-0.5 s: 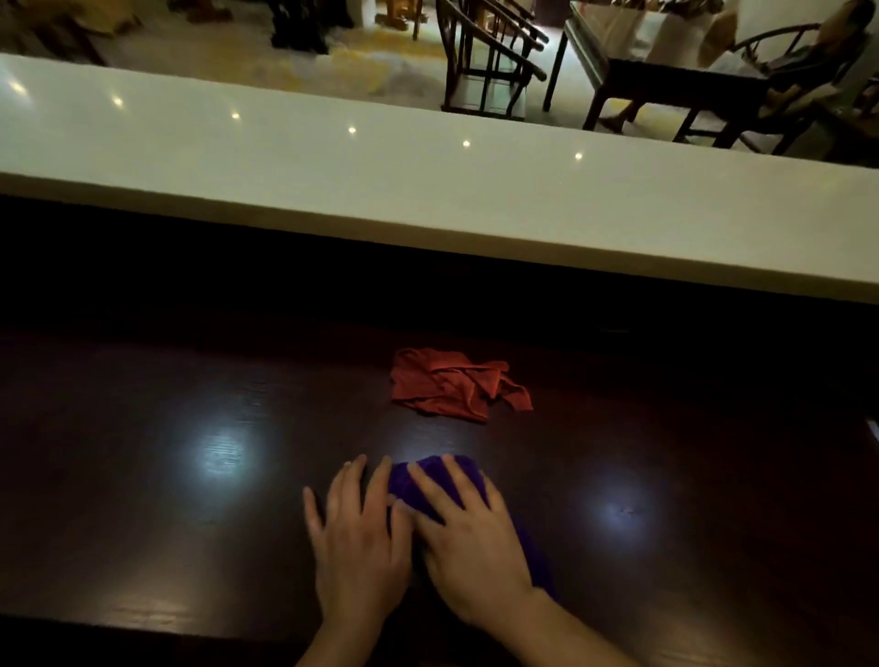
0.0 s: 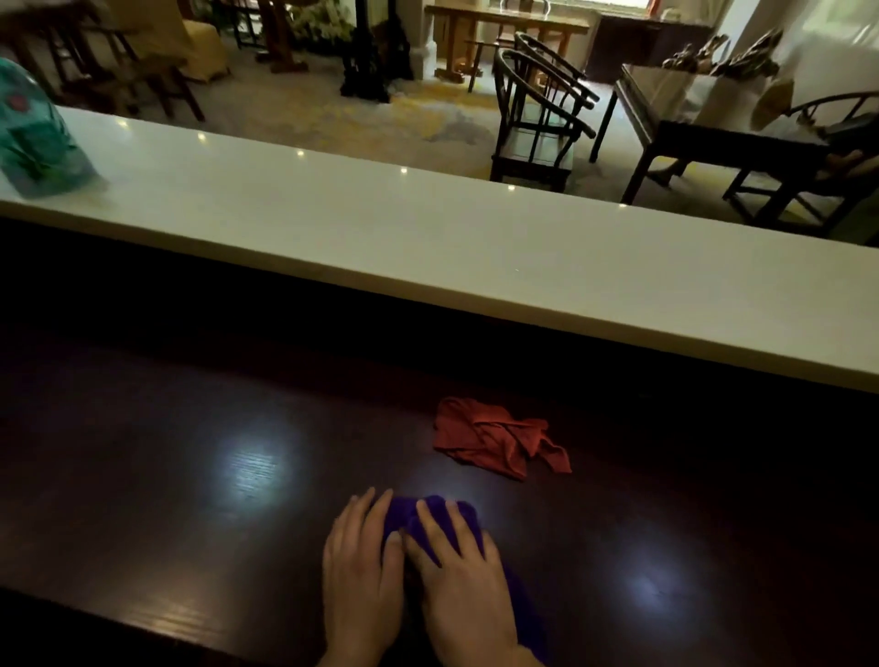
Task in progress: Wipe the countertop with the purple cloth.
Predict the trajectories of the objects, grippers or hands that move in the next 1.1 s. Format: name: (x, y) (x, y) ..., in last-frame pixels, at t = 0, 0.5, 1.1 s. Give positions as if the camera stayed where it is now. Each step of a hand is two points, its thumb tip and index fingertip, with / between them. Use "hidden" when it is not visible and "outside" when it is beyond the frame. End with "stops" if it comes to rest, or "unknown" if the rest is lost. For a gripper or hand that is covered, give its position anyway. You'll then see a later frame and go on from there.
purple cloth: (453, 547) (410, 477) (394, 467)
left hand: (393, 533)/(391, 494) (343, 512)/(340, 490) (300, 506)/(281, 462)
right hand: (413, 594)/(403, 556) (377, 484)/(384, 454) (363, 483)/(366, 434)

